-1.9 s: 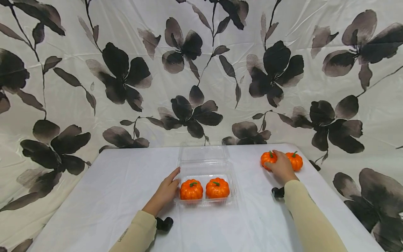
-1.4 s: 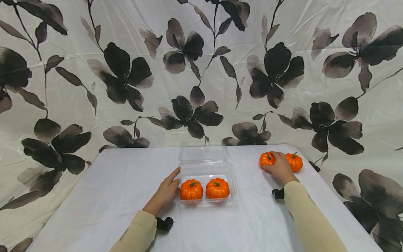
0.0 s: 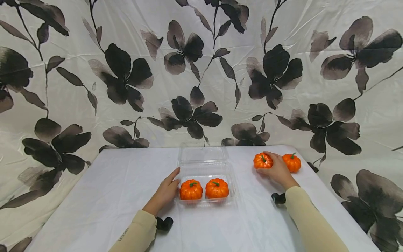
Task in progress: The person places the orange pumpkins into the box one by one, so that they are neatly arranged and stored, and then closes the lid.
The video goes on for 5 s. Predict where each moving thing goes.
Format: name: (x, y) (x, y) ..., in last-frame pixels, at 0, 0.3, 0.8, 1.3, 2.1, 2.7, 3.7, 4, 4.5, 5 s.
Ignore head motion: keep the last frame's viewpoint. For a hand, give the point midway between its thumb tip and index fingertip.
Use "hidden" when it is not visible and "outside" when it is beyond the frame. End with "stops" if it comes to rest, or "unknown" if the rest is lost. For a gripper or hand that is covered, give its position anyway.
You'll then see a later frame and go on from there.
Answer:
small orange pumpkin: (263, 162) (259, 161) (254, 162) (250, 162) (245, 160) (239, 159) (227, 160) (224, 162) (221, 164) (220, 165)
right hand: (254, 159) (250, 159) (244, 161) (243, 159) (239, 157) (234, 156) (223, 157) (221, 159) (218, 162) (217, 164)

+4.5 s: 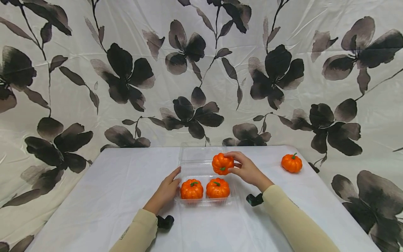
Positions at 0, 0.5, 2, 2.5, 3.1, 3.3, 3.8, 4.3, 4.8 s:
small orange pumpkin: (222, 164) (221, 166) (219, 170) stops
right hand: (220, 162) (218, 164) (215, 168) (215, 169) (214, 170) (214, 169) (215, 168) (220, 167) (226, 164)

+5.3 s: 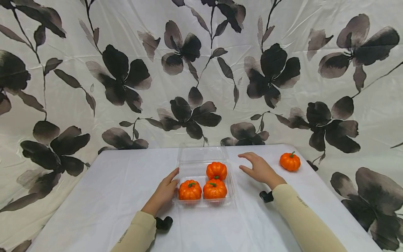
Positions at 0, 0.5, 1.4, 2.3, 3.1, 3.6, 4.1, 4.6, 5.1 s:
right hand: (232, 161) (241, 159) (256, 156) (272, 155) (282, 155) (285, 155) (286, 156) stops

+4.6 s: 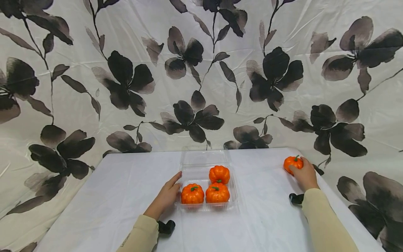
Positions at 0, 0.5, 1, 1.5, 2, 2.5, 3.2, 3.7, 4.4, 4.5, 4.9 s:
small orange pumpkin: (293, 165) (293, 164) (292, 165) (290, 164) (285, 164) (279, 164) (269, 165) (265, 164) (258, 164) (256, 164) (251, 162)
right hand: (290, 161) (289, 162) (286, 162) (284, 161) (278, 161) (271, 161) (266, 156) (263, 155) (257, 155) (255, 155) (249, 153)

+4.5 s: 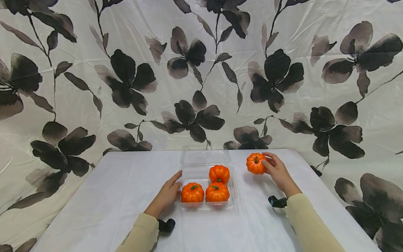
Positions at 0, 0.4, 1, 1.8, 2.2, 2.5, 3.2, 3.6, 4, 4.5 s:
small orange pumpkin: (256, 164) (251, 162) (244, 161) (232, 160) (226, 159) (221, 159) (212, 161) (207, 162) (204, 165) (200, 167)
right hand: (255, 155) (250, 153) (242, 153) (231, 153) (225, 153) (220, 153) (210, 156) (205, 158) (201, 161) (196, 163)

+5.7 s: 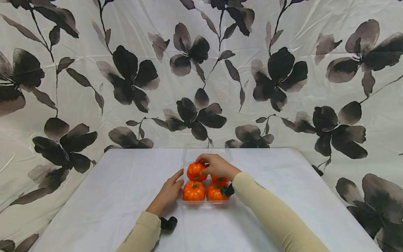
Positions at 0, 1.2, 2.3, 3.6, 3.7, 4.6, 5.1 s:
left hand: (178, 173) (178, 173) (177, 166) (176, 155) (176, 154) (176, 155) (178, 158)
right hand: (192, 168) (190, 169) (200, 159) (219, 150) (221, 150) (226, 153) (225, 156)

